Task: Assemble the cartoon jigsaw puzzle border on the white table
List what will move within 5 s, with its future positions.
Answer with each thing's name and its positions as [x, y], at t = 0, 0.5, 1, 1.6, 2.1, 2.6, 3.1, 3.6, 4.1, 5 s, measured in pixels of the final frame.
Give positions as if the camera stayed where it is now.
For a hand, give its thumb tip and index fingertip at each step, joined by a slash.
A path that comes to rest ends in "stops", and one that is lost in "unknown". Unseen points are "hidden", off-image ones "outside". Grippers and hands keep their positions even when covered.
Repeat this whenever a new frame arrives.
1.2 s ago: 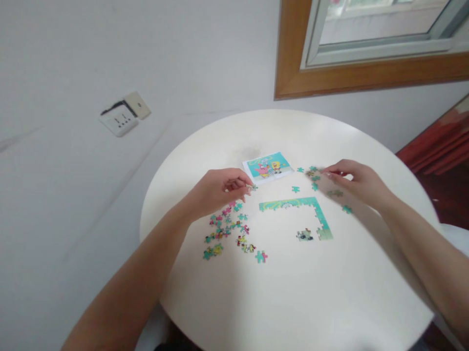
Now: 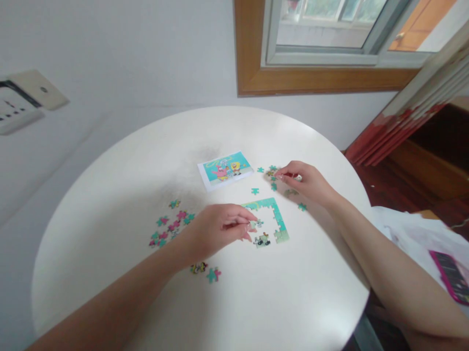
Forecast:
teal and white patterned puzzle piece: [259, 223] [262, 226] [258, 216] [254, 207] [259, 215] [263, 227] [265, 224] [266, 225] [234, 209] [204, 212]
left hand: [248, 230]/[256, 225] [254, 234]/[258, 229] [257, 223]/[252, 222] [260, 217]/[250, 217] [260, 223]/[261, 230] [258, 230]/[261, 247] [255, 228]/[256, 244] [256, 231]/[258, 248] [229, 209]/[229, 215] [200, 210]/[201, 212]
right hand: [282, 177]/[276, 178] [283, 177]/[276, 178] [277, 197]/[269, 199] [261, 207]/[258, 212] [267, 213]/[263, 217] [272, 226]/[268, 229] [273, 228]/[270, 231] [275, 227]/[273, 232] [279, 199]/[274, 204] [282, 184]/[284, 188]

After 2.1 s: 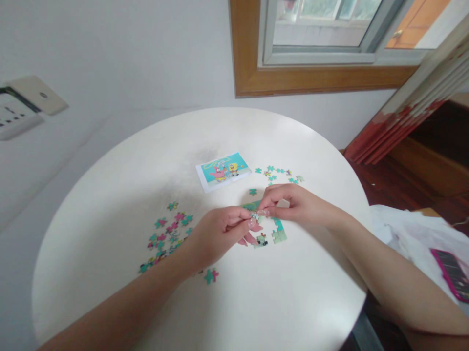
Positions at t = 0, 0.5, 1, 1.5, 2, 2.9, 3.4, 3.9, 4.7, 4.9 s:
teal and white patterned puzzle piece: [255, 215] [259, 228] [261, 225] [263, 226] [230, 210] [202, 214] stops
left hand: [257, 223]/[258, 230] [254, 231]/[258, 248] [251, 229]/[253, 245] [253, 232]/[255, 249] [225, 211]/[225, 216] [198, 211]/[199, 213] [192, 212]/[194, 215] [190, 212]/[190, 215] [190, 204]/[192, 205] [193, 205]/[195, 204]
right hand: [263, 214]/[259, 218] [268, 227]/[264, 230] [269, 229]/[266, 231] [271, 228]/[269, 233] [275, 199]/[271, 205] [279, 185]/[281, 188] [289, 172]/[291, 175] [303, 177]/[301, 178] [300, 193]/[292, 191] [301, 193]/[294, 191]

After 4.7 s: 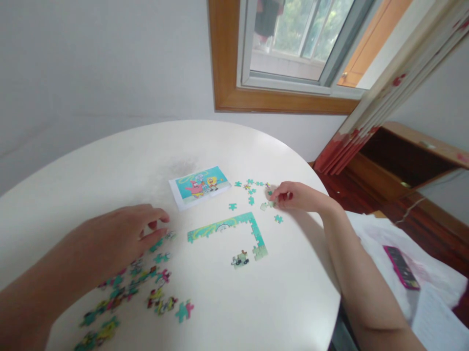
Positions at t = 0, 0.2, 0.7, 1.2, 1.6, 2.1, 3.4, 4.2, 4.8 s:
pale green puzzle piece: [270, 204] [270, 204] [271, 204] [271, 205] [260, 219] [244, 246] [240, 250] [241, 246] [244, 243]
left hand: [162, 226]/[164, 226] [166, 227]/[168, 226] [169, 229]/[171, 227] [173, 229]/[174, 228] [205, 235]/[209, 230] [236, 253]/[235, 257] [238, 241]/[231, 254] [239, 242]/[232, 257] [239, 247]/[235, 260]
right hand: [279, 206]/[272, 204] [279, 206]/[274, 205] [282, 207]/[276, 205] [276, 208]/[277, 205] [263, 222]/[263, 218] [248, 244]/[247, 243] [249, 256]/[246, 253] [246, 254]/[242, 253] [248, 240]/[249, 245]

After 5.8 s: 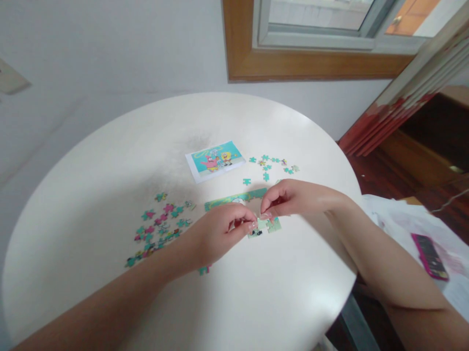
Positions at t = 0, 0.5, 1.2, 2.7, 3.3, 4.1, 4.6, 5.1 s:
left hand: [252, 224]/[252, 233] [242, 220]/[249, 221] [252, 234]/[255, 226] [252, 235]/[252, 226] [255, 233]/[258, 229] [255, 236]/[257, 233] [252, 233]/[254, 229] [254, 234]/[259, 237]
right hand: [265, 220]/[264, 223] [269, 219]/[269, 222] [266, 225]/[266, 229] [287, 227]/[271, 230] [277, 232]/[269, 227] [276, 240]/[266, 230] [277, 248]/[266, 234] [278, 248]/[265, 235]

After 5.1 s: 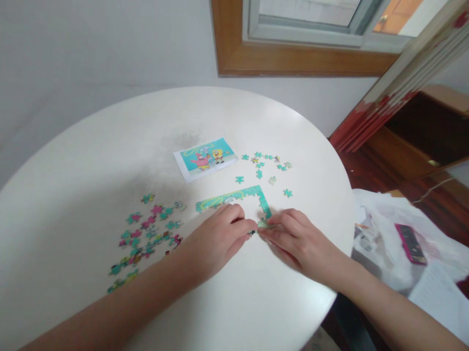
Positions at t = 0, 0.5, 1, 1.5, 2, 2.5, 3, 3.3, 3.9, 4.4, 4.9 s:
left hand: [248, 233]/[253, 235] [248, 232]/[253, 236] [239, 222]/[250, 214] [174, 226]/[196, 216] [169, 217]/[186, 212] [181, 225]/[200, 228] [183, 226]/[201, 229] [188, 228]/[208, 230] [223, 249]/[244, 238] stops
right hand: [272, 246]/[259, 234] [282, 238]/[268, 229] [294, 225]/[287, 217] [275, 246]/[259, 226] [267, 261]/[252, 232] [267, 260]/[251, 231] [268, 261]/[253, 230] [269, 257]/[256, 224] [272, 248]/[258, 232] [271, 248]/[258, 230] [280, 234]/[267, 226]

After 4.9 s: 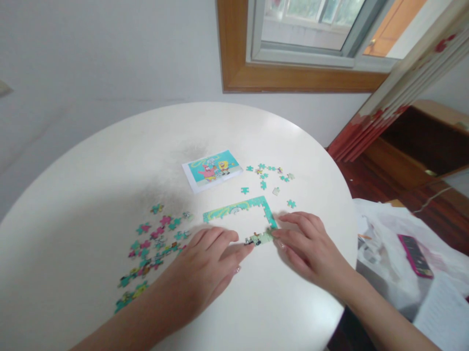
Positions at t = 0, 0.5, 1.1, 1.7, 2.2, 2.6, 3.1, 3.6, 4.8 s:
left hand: [231, 259]/[252, 249] [231, 258]/[252, 250] [229, 258]/[255, 248] [211, 253]/[236, 246] [219, 256]/[242, 250] [218, 256]/[242, 250] [217, 255]/[244, 249] [206, 248]/[236, 238] [157, 237]/[168, 237]
right hand: [286, 245]/[273, 236] [291, 241]/[277, 236] [299, 237]/[287, 232] [301, 234]/[287, 229] [302, 236]/[283, 235] [301, 237]/[282, 236] [300, 235]/[282, 237] [300, 235]/[283, 237] [301, 239]/[286, 238]

